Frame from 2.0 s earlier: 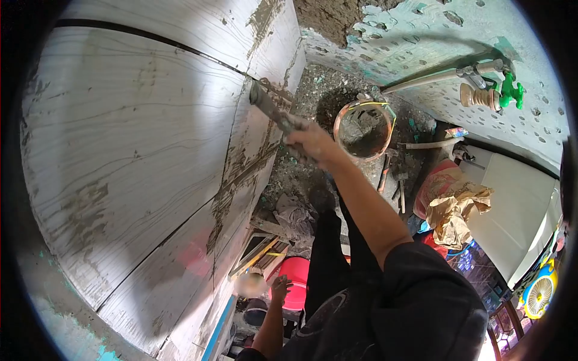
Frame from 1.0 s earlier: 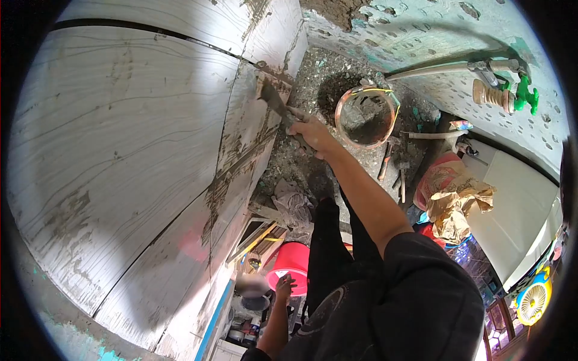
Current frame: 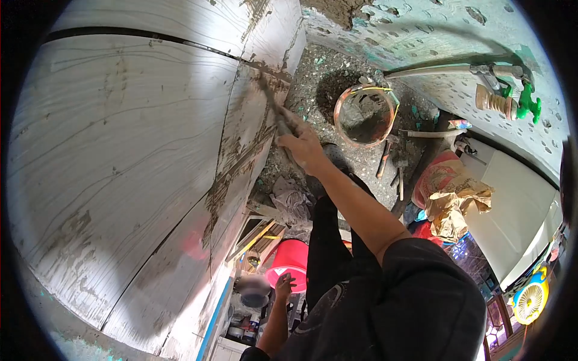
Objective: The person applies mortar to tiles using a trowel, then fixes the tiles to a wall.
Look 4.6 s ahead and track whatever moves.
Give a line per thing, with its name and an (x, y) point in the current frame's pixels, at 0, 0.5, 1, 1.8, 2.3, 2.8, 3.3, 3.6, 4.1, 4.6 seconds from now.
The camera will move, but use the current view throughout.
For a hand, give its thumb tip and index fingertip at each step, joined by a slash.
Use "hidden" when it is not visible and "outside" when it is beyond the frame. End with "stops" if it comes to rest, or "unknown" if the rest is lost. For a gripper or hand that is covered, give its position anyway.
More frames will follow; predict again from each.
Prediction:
mortar-covered putty knife trowel: (278, 117) (289, 115) (303, 84) (300, 90) (292, 82) (278, 89) (251, 132) (265, 85) (253, 134) (280, 98)
left hand: (289, 273)/(290, 274) (291, 277)/(293, 278) (293, 278)/(294, 278) (291, 279)/(292, 279) (294, 282)/(295, 282) (286, 279)/(287, 277) (283, 284)/(283, 283) (275, 277)/(275, 276) (278, 282)/(278, 281) (282, 282)/(282, 281)
right hand: (281, 134)/(279, 109) (286, 126)/(286, 117) (306, 94)/(298, 77) (299, 89)/(299, 92) (295, 81)/(291, 83) (283, 106)/(280, 90) (253, 150)/(255, 125) (266, 99)/(260, 88) (255, 153)/(261, 125) (285, 98)/(277, 96)

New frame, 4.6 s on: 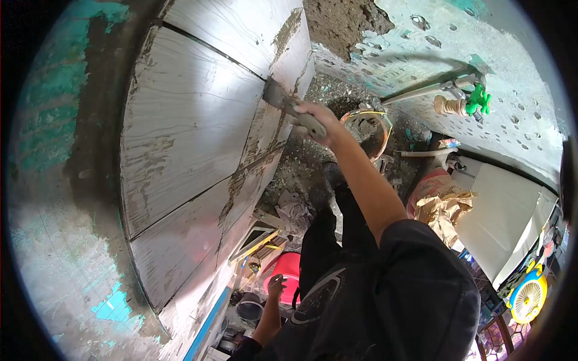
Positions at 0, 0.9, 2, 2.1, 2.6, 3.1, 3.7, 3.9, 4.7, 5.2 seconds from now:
mortar-covered putty knife trowel: (293, 107) (266, 124) (305, 108) (303, 110) (305, 113) (298, 114) (296, 112) (294, 107) (280, 109) (306, 114)
left hand: (281, 275)/(281, 275) (276, 272)/(276, 269) (240, 123)/(250, 115) (238, 122)/(249, 115) (234, 119)/(250, 113) (235, 121)/(250, 114) (236, 122)/(249, 113) (237, 122)/(250, 112) (242, 126)/(253, 120) (242, 127)/(252, 118)
right hand: (296, 107)/(291, 107) (266, 135)/(263, 128) (287, 102)/(281, 100) (288, 100)/(281, 98) (283, 103)/(279, 102) (281, 107)/(272, 107) (275, 106)/(265, 111) (275, 105)/(269, 104) (277, 104)/(273, 104) (284, 107)/(281, 109)

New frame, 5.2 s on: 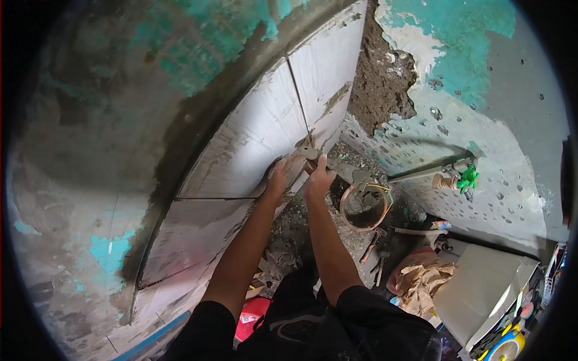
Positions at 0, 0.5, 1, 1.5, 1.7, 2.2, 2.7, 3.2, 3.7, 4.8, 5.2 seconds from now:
mortar-covered putty knife trowel: (336, 166) (350, 177) (339, 170) (330, 164) (339, 181) (366, 206) (356, 203) (367, 215) (328, 172) (311, 151) (291, 157)
left hand: (283, 161)/(290, 157) (287, 171)/(286, 163) (275, 182)/(278, 173) (284, 168)/(286, 160) (285, 171)/(286, 161) (333, 203)/(332, 199) (342, 207)/(340, 200) (311, 232)/(308, 229) (284, 261)/(282, 259) (273, 270)/(273, 266) (273, 271)/(273, 268)
right hand: (322, 155)/(318, 157) (342, 170)/(339, 173) (329, 160)/(324, 157) (319, 155)/(315, 155) (335, 183)/(333, 183) (365, 214)/(367, 214) (353, 209)/(355, 209) (373, 218)/(370, 219) (341, 185)/(330, 179) (305, 176)/(308, 165) (283, 178)/(286, 170)

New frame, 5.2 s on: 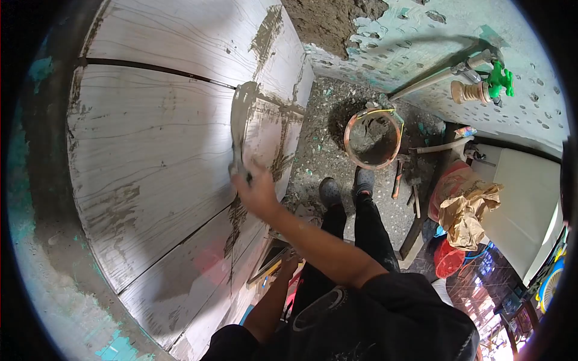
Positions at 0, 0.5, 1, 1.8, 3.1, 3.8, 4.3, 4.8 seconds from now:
mortar-covered putty knife trowel: (239, 140) (266, 150) (273, 116) (281, 126) (219, 171) (268, 187) (281, 183) (254, 112)
left hand: (299, 256)/(299, 251) (300, 257)/(298, 252) (297, 257)/(295, 252) (288, 262)/(288, 258) (283, 271)/(280, 264) (276, 278)/(274, 270) (274, 273)/(272, 266) (275, 277)/(273, 271)
right hand: (241, 173)/(243, 158) (268, 170)/(270, 150) (279, 149)/(278, 133) (281, 150)/(286, 135) (212, 185)/(212, 187) (262, 200)/(259, 193) (278, 182)/(273, 182) (262, 108)/(257, 114)

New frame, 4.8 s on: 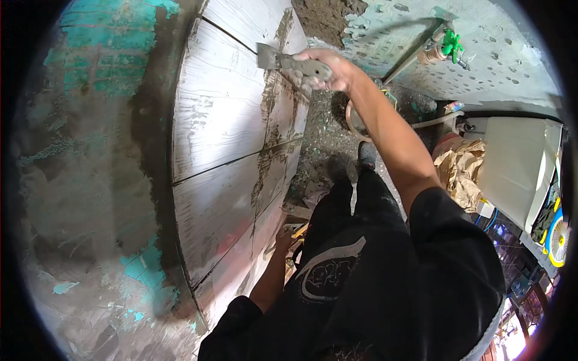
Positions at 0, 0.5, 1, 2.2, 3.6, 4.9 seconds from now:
mortar-covered putty knife trowel: (291, 63) (282, 121) (378, 124) (366, 125) (289, 86) (276, 54)
left hand: (293, 231)/(291, 227) (286, 234)/(285, 229) (314, 241)/(313, 241) (336, 236)/(334, 235) (301, 251)/(300, 248) (293, 250)/(293, 246)
right hand: (297, 59)/(291, 66) (294, 139)/(296, 119) (379, 127)/(382, 130) (374, 123)/(373, 123) (295, 82)/(289, 87) (282, 40)/(280, 49)

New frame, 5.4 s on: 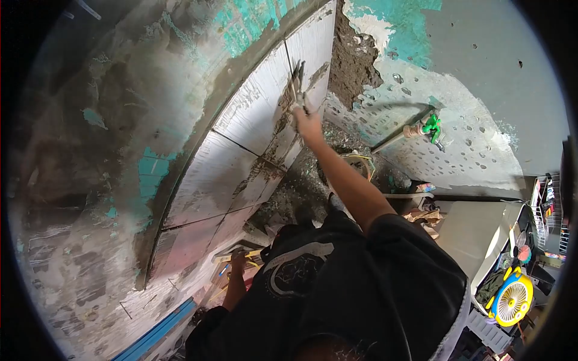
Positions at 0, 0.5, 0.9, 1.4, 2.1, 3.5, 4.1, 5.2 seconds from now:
mortar-covered putty knife trowel: (296, 95) (306, 100) (295, 86) (337, 178) (345, 174) (296, 86) (294, 79) (304, 69)
left hand: (245, 252)/(244, 248) (248, 263)/(250, 258) (247, 254)/(246, 250) (248, 269)/(247, 263) (274, 279)/(272, 278) (253, 261)/(254, 257) (245, 261)/(245, 258) (238, 246)/(239, 242)
right hand: (295, 107)/(296, 99) (313, 100)/(306, 100) (297, 90)/(295, 86) (335, 176)/(334, 176) (345, 185)/(346, 185) (296, 98)/(302, 86) (287, 102)/(289, 94) (305, 89)/(303, 82)

